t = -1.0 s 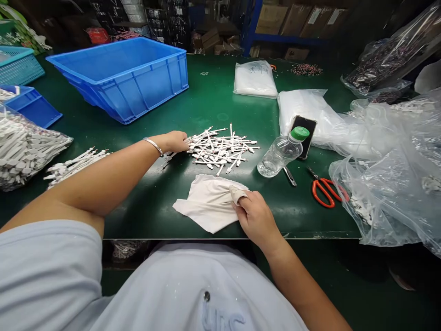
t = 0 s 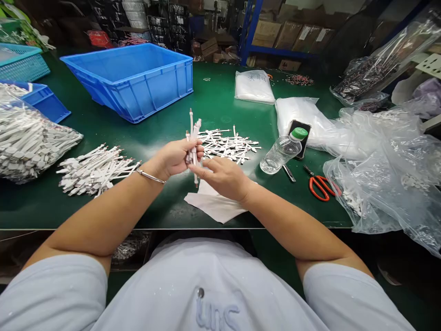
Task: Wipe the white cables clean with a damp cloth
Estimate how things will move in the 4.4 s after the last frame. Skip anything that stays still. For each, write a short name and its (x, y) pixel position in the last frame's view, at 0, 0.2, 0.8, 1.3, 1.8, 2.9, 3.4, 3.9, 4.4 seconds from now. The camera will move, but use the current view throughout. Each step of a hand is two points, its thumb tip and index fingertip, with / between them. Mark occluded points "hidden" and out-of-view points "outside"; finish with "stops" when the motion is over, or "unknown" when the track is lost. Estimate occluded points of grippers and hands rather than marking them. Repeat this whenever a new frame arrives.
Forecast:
bunch of short white cables: (194, 147) (194, 152) (203, 166) (205, 165) (200, 170) (190, 160) (195, 156) stops
left hand: (196, 141)/(199, 143) (201, 147)/(201, 150) (214, 162)/(213, 166) (216, 168)/(210, 172) (211, 164)/(212, 167) (205, 152)/(201, 158) (204, 149)/(204, 155) (206, 154)/(209, 153) (207, 153)/(208, 154)
right hand: (203, 172)/(189, 169) (199, 179)/(191, 183) (215, 151)/(217, 156) (218, 149)/(218, 155) (241, 140)/(240, 144) (210, 164)/(213, 162) (219, 166)/(216, 155) (209, 163)/(209, 156) (208, 164)/(207, 162)

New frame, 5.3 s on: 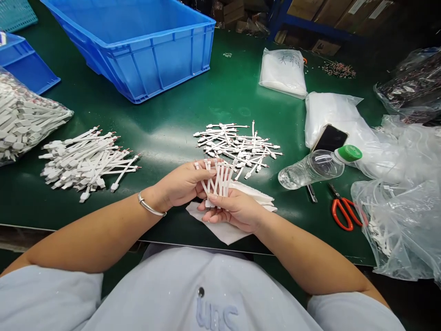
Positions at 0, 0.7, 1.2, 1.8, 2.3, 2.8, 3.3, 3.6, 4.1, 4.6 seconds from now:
bunch of short white cables: (216, 181) (215, 187) (225, 177) (254, 154) (230, 175) (220, 180) (218, 179) (217, 178) (214, 187) (206, 174)
left hand: (222, 171)/(228, 167) (217, 150)/(228, 170) (214, 160)/(226, 164) (220, 166)/(215, 157) (224, 160)/(229, 167) (220, 177)/(225, 167) (221, 175)/(223, 165) (213, 166)/(219, 157) (228, 184)/(232, 177) (210, 164)/(215, 157)
right hand: (204, 196)/(202, 200) (203, 212)/(201, 204) (209, 194)/(212, 191) (233, 169)/(231, 158) (216, 196)/(215, 189) (214, 189)/(208, 188) (214, 188)/(208, 187) (213, 190)/(208, 190) (207, 208)/(198, 211) (217, 184)/(220, 191)

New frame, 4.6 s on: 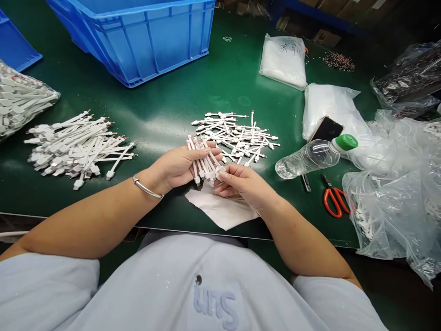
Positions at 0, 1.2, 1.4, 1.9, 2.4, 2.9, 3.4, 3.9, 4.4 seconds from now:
bunch of short white cables: (205, 162) (189, 144) (179, 134) (204, 153) (199, 152) (195, 146) (203, 156) (201, 160) (192, 150)
left hand: (208, 151)/(214, 144) (193, 132)/(197, 128) (185, 123)/(189, 119) (207, 140)/(214, 135) (202, 136)/(207, 133) (197, 130)/(204, 127) (204, 139)/(210, 135) (208, 146)/(215, 140) (198, 132)/(205, 129)
right hand: (216, 172)/(218, 178) (222, 180)/(232, 183) (230, 189)/(240, 193) (208, 176)/(205, 180) (209, 181)/(216, 190) (222, 187)/(234, 193) (220, 171)/(219, 167) (223, 165)/(227, 173) (217, 182)/(226, 196)

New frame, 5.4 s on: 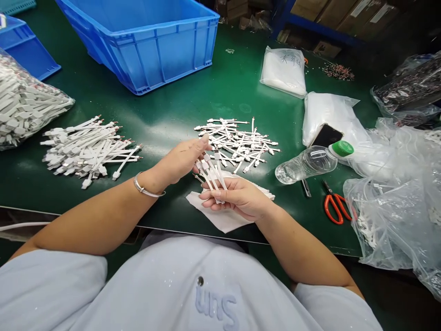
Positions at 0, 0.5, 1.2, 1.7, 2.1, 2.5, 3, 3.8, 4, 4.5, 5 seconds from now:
bunch of short white cables: (212, 176) (208, 180) (208, 184) (215, 186) (142, 154) hidden hidden hidden hidden hidden hidden
small white wiping cloth: (265, 193) (265, 193) (265, 193) (265, 193) (265, 193) (265, 193) (265, 202) (293, 226) (279, 234) (257, 220) (359, 199)
left hand: (209, 134)/(212, 151) (214, 147)/(217, 158) (220, 158)/(220, 164) (218, 202)/(221, 191) (138, 164)/(119, 173) (180, 168)/(176, 169) (225, 181)/(227, 186) (268, 198)/(272, 189) (289, 234)/(272, 229) (290, 211)/(262, 207) (268, 202)/(263, 202)
right hand: (209, 194)/(204, 187) (205, 199)/(200, 195) (205, 202)/(199, 199) (208, 200)/(217, 208) (229, 178)/(222, 175) (252, 187)/(261, 199) (267, 199)/(263, 196) (297, 236)/(304, 234) (290, 239)/(292, 234) (276, 230)/(263, 227) (379, 177)/(371, 194)

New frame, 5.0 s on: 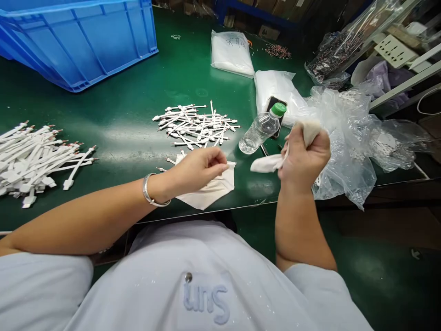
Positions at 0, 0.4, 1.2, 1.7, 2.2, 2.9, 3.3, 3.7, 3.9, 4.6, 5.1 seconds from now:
small white wiping cloth: (293, 147) (285, 107) (303, 118) (220, 167) (218, 172) (213, 170) (228, 166) (222, 186) (223, 186) (212, 185) (213, 186)
clear plastic bottle with green cap: (261, 130) (259, 131) (270, 135) (259, 128) stops
short white cable: hidden (211, 169) (212, 167) (214, 166) (215, 168) (215, 165) (214, 165) (221, 168) hidden hidden hidden
left hand: (228, 168)/(224, 170) (206, 167)/(203, 171) (208, 182)/(201, 182) (207, 178)/(200, 184) (204, 178)/(200, 184) (204, 177)/(201, 185) (207, 178)/(201, 179) (207, 174)/(205, 177) (206, 169)/(207, 174) (203, 184)/(199, 190) (202, 183)/(199, 191)
right hand: (298, 124)/(298, 140) (266, 111)/(278, 113) (287, 117)/(296, 122) (224, 173)/(216, 176) (222, 178)/(219, 183) (218, 172)/(215, 177) (234, 168)/(225, 172) (227, 189)/(220, 191) (229, 189)/(221, 191) (218, 187)/(212, 191) (218, 190)/(214, 194)

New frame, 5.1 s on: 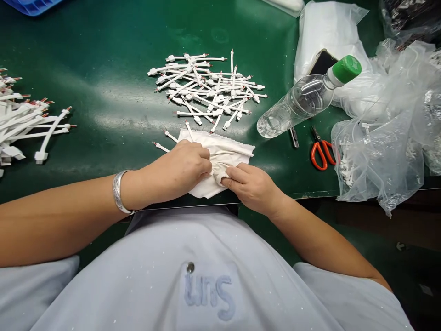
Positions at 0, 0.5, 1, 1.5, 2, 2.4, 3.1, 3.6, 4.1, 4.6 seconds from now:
small white wiping cloth: (221, 175) (221, 174) (221, 175) (230, 175) (227, 175) (271, 170) (257, 176) (222, 175) (225, 179) (225, 187)
short white cable: hidden hidden hidden hidden (218, 171) (229, 175) (228, 181) hidden hidden hidden
right hand: (227, 182)/(221, 183) (225, 184)/(220, 185) (227, 184)/(221, 186) (239, 181)/(231, 184) (237, 181)/(230, 185) (266, 178)/(255, 169) (265, 182)/(247, 178) (226, 184)/(221, 184) (233, 187)/(223, 186) (227, 193)/(225, 195)

